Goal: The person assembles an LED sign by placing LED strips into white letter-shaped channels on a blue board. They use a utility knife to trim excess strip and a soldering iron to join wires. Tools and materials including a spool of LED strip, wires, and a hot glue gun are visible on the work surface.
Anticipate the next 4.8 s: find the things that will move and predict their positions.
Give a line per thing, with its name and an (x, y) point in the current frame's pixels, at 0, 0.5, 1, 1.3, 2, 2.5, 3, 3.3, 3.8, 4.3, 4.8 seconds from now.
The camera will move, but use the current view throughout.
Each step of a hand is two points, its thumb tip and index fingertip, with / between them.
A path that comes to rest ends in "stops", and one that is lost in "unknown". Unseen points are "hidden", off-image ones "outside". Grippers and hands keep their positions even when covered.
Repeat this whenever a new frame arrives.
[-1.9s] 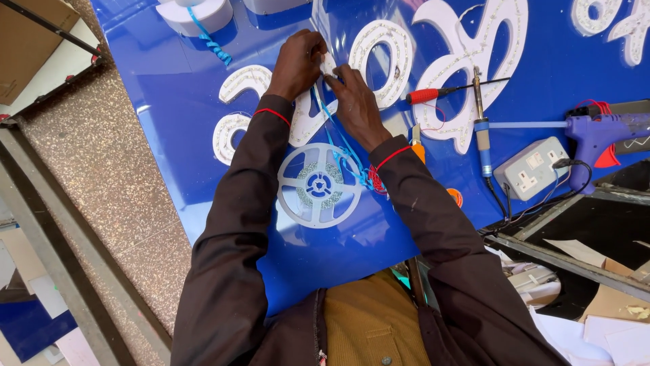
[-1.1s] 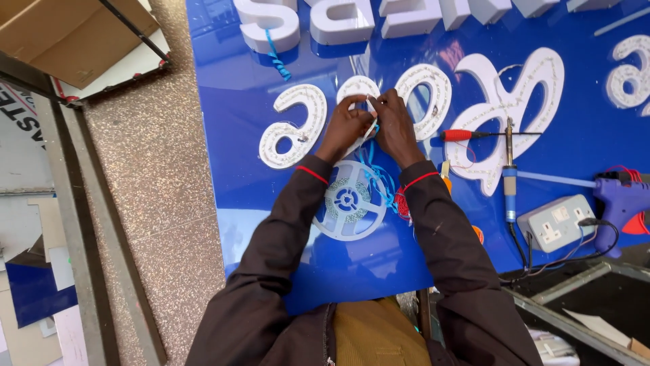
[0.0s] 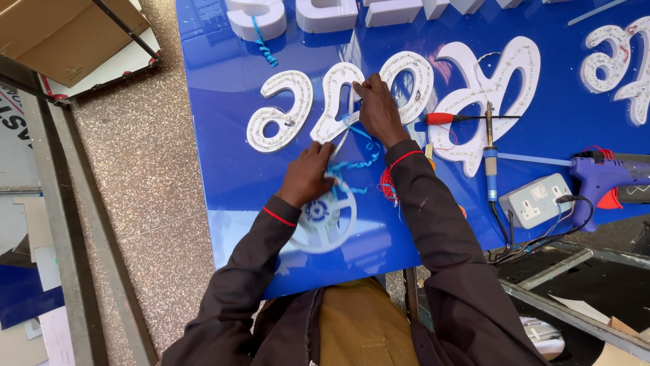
white plastic LED strip reel: (318, 211) (356, 209) stops
curly blue backing tape: (363, 159) (363, 159) (363, 159) (363, 159) (350, 140) (353, 127) (358, 126) (361, 128) (362, 129) (374, 143) (374, 143)
white LED strip: (350, 107) (347, 118) (351, 92) (348, 98) (348, 102) (348, 97) (346, 110) (350, 107) (350, 106) (356, 110) (347, 113)
left hand: (334, 180)/(334, 152) (312, 205)/(298, 216) (352, 98)/(342, 85) (337, 73)/(337, 70) (346, 66)/(352, 67) (350, 52)/(351, 53) (345, 67)/(352, 67) (348, 67)/(354, 67) (358, 58)/(356, 62) (357, 56)/(360, 58) (338, 73)/(348, 77)
right hand: (365, 97)/(353, 83) (365, 93)/(355, 79) (369, 98)/(362, 75) (368, 100)/(360, 76) (356, 81)/(362, 72) (358, 69)/(362, 65) (367, 75)/(364, 75) (362, 75)/(362, 73) (359, 74)/(363, 71) (371, 79)/(366, 72) (370, 91)/(361, 80)

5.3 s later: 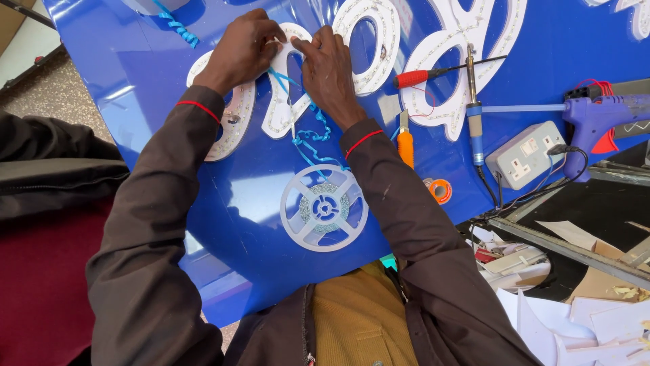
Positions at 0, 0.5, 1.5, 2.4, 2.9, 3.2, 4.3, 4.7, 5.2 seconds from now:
curly blue backing tape: (317, 130) (317, 130) (317, 130) (317, 130) (317, 130) (317, 130) (301, 189) (318, 206) (326, 183)
white LED strip: (287, 86) (289, 95) (282, 106) (289, 109) (288, 107) (288, 107) (292, 140) (307, 145) (307, 101)
left hand: (279, 42)/(285, 39) (272, 60)/(277, 51) (263, 74)/(267, 70) (276, 89)/(279, 79) (277, 93)/(281, 80) (281, 102)/(284, 86) (302, 191)/(303, 171) (269, 178)/(269, 170) (294, 49)/(293, 55)
right hand: (311, 54)/(293, 39) (308, 57)/(285, 46) (273, 59)/(276, 60) (291, 60)/(285, 68) (284, 65)/(277, 64) (275, 67)/(281, 66) (298, 135)/(297, 135) (329, 221)/(318, 211) (304, 130)/(311, 101)

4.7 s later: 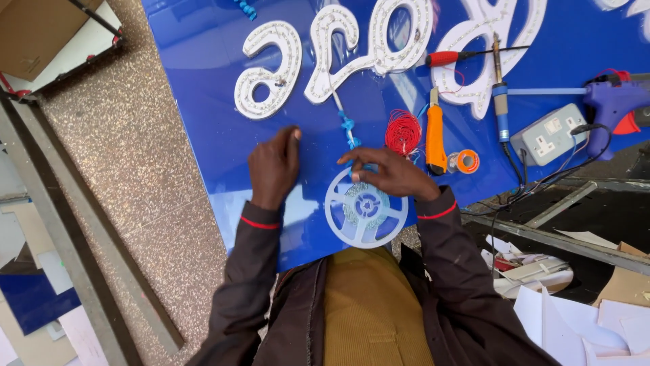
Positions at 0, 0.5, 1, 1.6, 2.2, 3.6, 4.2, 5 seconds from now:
curly blue backing tape: (350, 135) (351, 136) (342, 116) (340, 110) (353, 117) (347, 121) (344, 123) hidden
white LED strip: (337, 102) (335, 79) (335, 76) (335, 77) (342, 72) (332, 88) (334, 90) (346, 62)
left hand: (299, 134)/(298, 131) (327, 35)/(326, 40) (335, 44)/(330, 34) (333, 48)/(334, 36) (322, 50)/(329, 50) (338, 51)/(327, 53) (337, 67)/(334, 53) (330, 68)/(335, 67)
right hand: (352, 176)/(342, 166) (331, 102)/(340, 74) (336, 84)/(333, 73) (333, 87)/(335, 67) (347, 81)/(344, 66) (333, 90)/(330, 74) (330, 99)/(333, 77) (341, 59)/(353, 62)

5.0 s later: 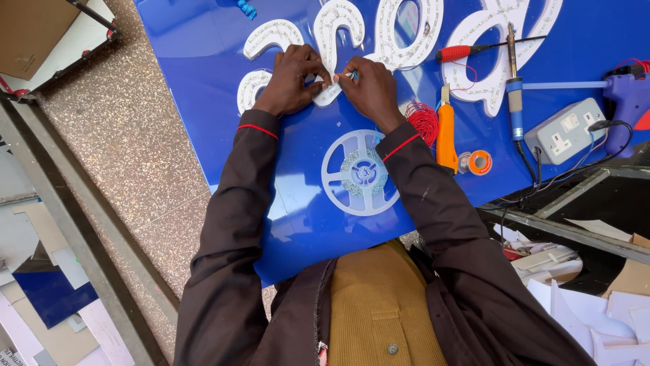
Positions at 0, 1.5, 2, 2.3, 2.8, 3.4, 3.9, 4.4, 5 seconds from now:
curly blue backing tape: hidden (381, 102) (407, 91) stops
white LED strip: (340, 78) (354, 81) (364, 65) (342, 75) (344, 74) (345, 73) (361, 64) (360, 62) (365, 69)
left hand: (323, 86)/(329, 84) (321, 86)/(327, 78) (321, 86)/(327, 79) (323, 79)/(327, 79) (323, 85)/(327, 75) (332, 78)/(332, 73) (344, 76)/(350, 66) (340, 77)/(354, 54) (352, 58)/(353, 64)
right hand: (335, 75)/(348, 77) (415, 70)/(417, 74) (517, 44)/(550, 23) (357, 73)/(355, 57) (354, 55)/(353, 47) (361, 58)/(355, 57) (360, 53)/(372, 52) (365, 51)/(370, 49) (379, 58)/(380, 58)

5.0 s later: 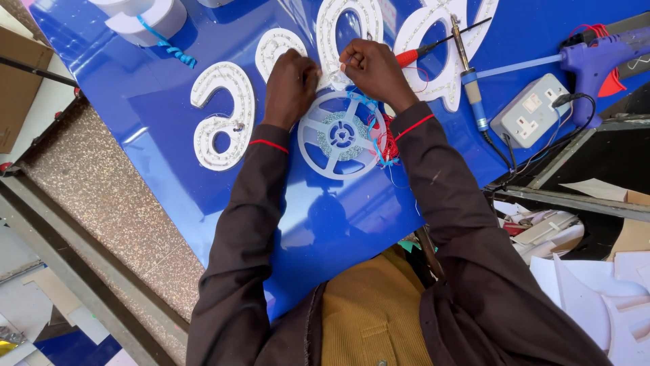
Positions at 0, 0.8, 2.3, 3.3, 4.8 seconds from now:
orange utility knife: (418, 146) (418, 146) (418, 152) (352, 92) (357, 88)
white LED strip: (331, 78) (349, 78) (346, 87) (342, 71) (347, 70)
left hand: (315, 70)/(318, 75) (325, 66)/(329, 69) (327, 69)/(332, 71) (331, 62)/(331, 64) (334, 61)/(332, 60)
right hand: (342, 64)/(343, 63) (400, 111)/(393, 105) (418, 134)/(398, 106) (356, 109)/(357, 82) (359, 109)/(357, 82)

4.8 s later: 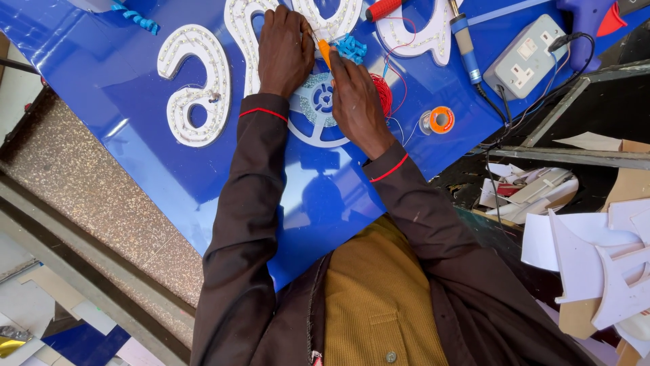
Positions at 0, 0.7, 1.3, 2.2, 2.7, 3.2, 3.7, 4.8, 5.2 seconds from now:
white plastic LED strip reel: (325, 100) (325, 100) (325, 100) (325, 100) (316, 119) (285, 158) (281, 181) (275, 181) (296, 186)
orange utility knife: (327, 56) (328, 57) (350, 62) (350, 63) (349, 65) (315, 104) (349, 128) (302, 125) (322, 133)
curly blue backing tape: (349, 49) (349, 49) (349, 49) (349, 49) (349, 49) (266, 110) (251, 149) (237, 152) (249, 148)
white LED strip: (316, 36) (321, 35) (323, 40) (312, 34) (257, 83) stops
left hand: (305, 28)/(303, 28) (306, 28)/(304, 28) (298, 29)/(306, 31) (300, 20)/(295, 7) (311, 102)/(285, 69) (265, 140)/(243, 118) (229, 154)/(229, 147) (238, 164)/(220, 147) (273, 156)/(263, 141)
right hand: (336, 81)/(331, 50) (337, 88)/(331, 53) (345, 86)/(359, 56) (345, 89)/(360, 58) (348, 91)/(362, 59) (317, 120)/(318, 99) (348, 131)/(344, 121) (300, 145)/(309, 111) (320, 151)/(330, 121)

